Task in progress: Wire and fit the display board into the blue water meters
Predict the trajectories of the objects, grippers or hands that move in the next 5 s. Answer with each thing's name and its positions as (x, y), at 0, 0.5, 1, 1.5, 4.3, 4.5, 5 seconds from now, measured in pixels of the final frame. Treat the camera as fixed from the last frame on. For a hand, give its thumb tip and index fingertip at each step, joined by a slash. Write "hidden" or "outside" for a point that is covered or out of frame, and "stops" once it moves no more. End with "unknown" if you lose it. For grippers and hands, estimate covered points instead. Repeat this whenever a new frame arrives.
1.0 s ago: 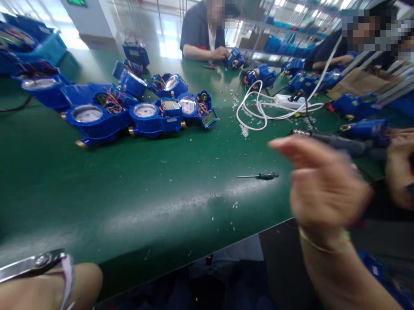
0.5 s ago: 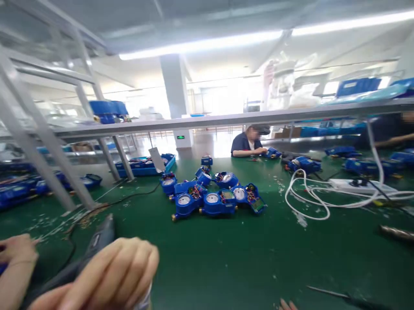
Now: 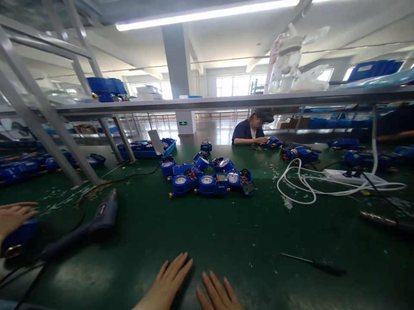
blue water meter with wired display module: (184, 183) (184, 183) (184, 183) (185, 182) (200, 221) (216, 220) (235, 228)
left hand: (188, 307)/(194, 259) (233, 250)/(231, 223) (189, 195)/(185, 188) (187, 192)/(182, 185) (185, 224)/(191, 215) (202, 220)/(206, 212) (224, 236)/(222, 212)

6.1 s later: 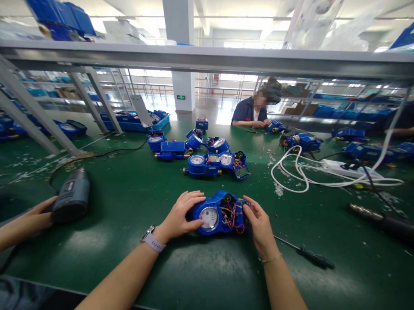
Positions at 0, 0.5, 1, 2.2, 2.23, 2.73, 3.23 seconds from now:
blue water meter with wired display module: (219, 215) (215, 209) stops
left hand: (204, 222)/(206, 199) (196, 205)/(195, 190) (210, 227)/(205, 201) (203, 185)/(199, 171) (203, 186)/(201, 174) (218, 214)/(210, 186) (208, 203)/(202, 173)
right hand: (243, 204)/(242, 197) (244, 210)/(237, 201) (249, 226)/(232, 202) (227, 213)/(224, 216) (227, 213)/(223, 216) (231, 209)/(229, 208) (229, 209)/(228, 208)

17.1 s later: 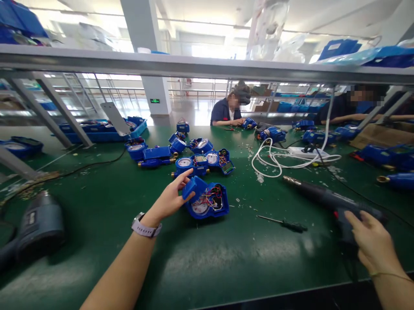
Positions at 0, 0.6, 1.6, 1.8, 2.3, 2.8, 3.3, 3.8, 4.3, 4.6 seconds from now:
blue water meter with wired display module: (208, 201) (202, 207) (206, 200) stops
dark heat gun with red trigger: (340, 207) (323, 197) (323, 197) (323, 197) (323, 197) (323, 197) (323, 197) (323, 197) (323, 197) hidden
left hand: (195, 192)/(193, 170) (188, 211)/(186, 204) (200, 189)/(195, 181) (205, 178)/(201, 170) (199, 178)/(197, 171) (213, 194)/(213, 199) (203, 185)/(203, 189) (216, 197)/(217, 199) stops
right hand: (343, 207)/(347, 204) (215, 204)/(208, 200) (213, 209)/(213, 202) (212, 202)/(211, 205) (217, 199)/(214, 196) (214, 201)/(210, 199) (223, 204)/(220, 204) (224, 205)/(222, 205) (213, 206)/(218, 208) (220, 201)/(216, 208)

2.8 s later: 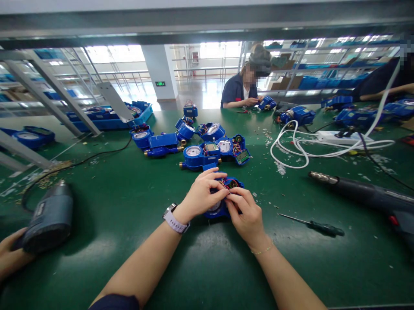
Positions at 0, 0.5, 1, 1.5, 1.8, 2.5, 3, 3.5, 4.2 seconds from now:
left hand: (228, 190)/(228, 196) (216, 180)/(216, 185) (231, 194)/(232, 196) (230, 193)/(232, 197) (231, 194)/(232, 196) (231, 194)/(232, 196) (228, 192)/(229, 194) (216, 188)/(225, 172) (217, 183)/(219, 192)
right hand: (230, 199)/(225, 197) (240, 202)/(236, 203) (241, 203)/(238, 204) (229, 205)/(234, 206) (236, 200)/(231, 206) (238, 201)/(234, 211) (242, 203)/(235, 202) (246, 222)/(240, 227) (217, 189)/(218, 188)

